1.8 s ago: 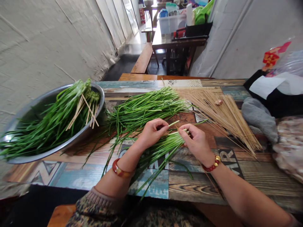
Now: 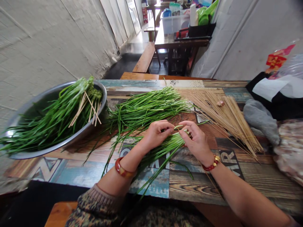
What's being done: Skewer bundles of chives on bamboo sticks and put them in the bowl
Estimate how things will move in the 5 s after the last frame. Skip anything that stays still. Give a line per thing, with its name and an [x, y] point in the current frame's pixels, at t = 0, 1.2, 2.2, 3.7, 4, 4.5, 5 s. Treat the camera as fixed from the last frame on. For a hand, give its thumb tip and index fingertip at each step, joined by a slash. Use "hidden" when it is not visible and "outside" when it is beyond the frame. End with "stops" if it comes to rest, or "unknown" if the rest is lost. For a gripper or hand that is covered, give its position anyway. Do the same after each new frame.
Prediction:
left hand: [174, 129]/[176, 131] [165, 121]/[167, 120] [177, 124]/[176, 124] [178, 127]/[178, 130] [178, 127]/[177, 131] [164, 117]/[166, 119] [168, 111]/[168, 111]

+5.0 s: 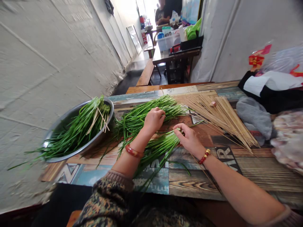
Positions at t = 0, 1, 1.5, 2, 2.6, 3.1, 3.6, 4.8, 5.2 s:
single chive stalk: hidden [157, 116] [166, 121] [167, 121] [170, 126] stops
left hand: [164, 116]/[165, 116] [156, 117]/[159, 116] [164, 121]/[167, 121] [165, 122]/[167, 123] [170, 127]/[171, 130] [167, 128]/[170, 130] [169, 129]/[171, 130] stops
right hand: [176, 130]/[173, 130] [176, 131]/[173, 130] [175, 131]/[173, 131] [175, 130]/[173, 129] [175, 130]/[172, 128] [174, 131]/[172, 129] [174, 131]/[171, 130] [174, 131]/[171, 130] [175, 132]/[173, 123]

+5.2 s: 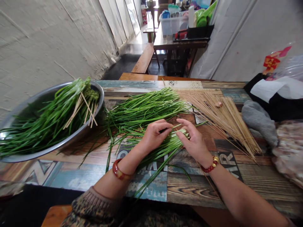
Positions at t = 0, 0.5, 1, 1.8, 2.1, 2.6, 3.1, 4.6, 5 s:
chive bundle on a bamboo skewer: [166, 146] [167, 147] [166, 148] [160, 152] [160, 150] [160, 151] [160, 149] [165, 147] [166, 147]
left hand: [172, 129]/[175, 130] [173, 129]/[175, 131] [172, 131]/[175, 132] [162, 133]/[162, 135] [154, 121]/[156, 121] [163, 128]/[165, 128] [161, 123]/[162, 121] [171, 130]/[173, 131] [172, 129]/[175, 131]
right hand: [178, 132]/[177, 121] [178, 132]/[177, 126] [178, 132]/[178, 131] [175, 143]/[175, 140] [175, 140]/[175, 139] [174, 139]/[175, 138] [174, 139]/[175, 137] [177, 134]/[175, 132] [177, 134]/[174, 132]

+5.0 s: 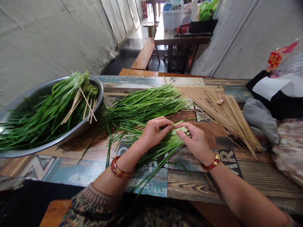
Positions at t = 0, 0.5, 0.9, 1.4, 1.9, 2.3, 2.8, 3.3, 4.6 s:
single chive stalk: hidden hidden hidden hidden hidden hidden [163, 115] [167, 115] [174, 122]
left hand: [172, 126]/[175, 127] [173, 127]/[176, 128] [173, 128]/[175, 128] [172, 127]/[176, 128] [164, 115]/[165, 114] [170, 112]/[169, 112] [160, 117]/[162, 119] [165, 117]/[167, 113] [175, 122]/[173, 124]
right hand: [178, 131]/[175, 129] [178, 131]/[176, 128] [178, 131]/[179, 122] [178, 131]/[180, 127] [178, 130]/[178, 128] stops

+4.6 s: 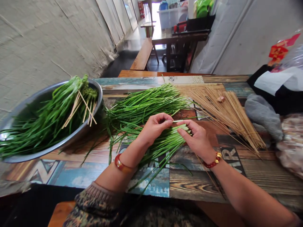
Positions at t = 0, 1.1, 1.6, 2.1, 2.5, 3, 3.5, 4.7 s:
chive bundle on a bamboo skewer: [166, 143] [167, 142] [167, 143] [165, 142] [155, 131] [136, 136] [123, 166] [136, 173]
left hand: [175, 122]/[173, 123] [175, 125]/[175, 128] [175, 126]/[175, 130] [178, 133]/[178, 131] [167, 117]/[161, 117] unknown
right hand: [179, 129]/[177, 126] [179, 130]/[176, 127] [178, 131]/[179, 120] [179, 127]/[178, 120] [182, 126]/[177, 121] [199, 93]/[183, 105] [165, 124]/[161, 127] [174, 143]/[171, 147]

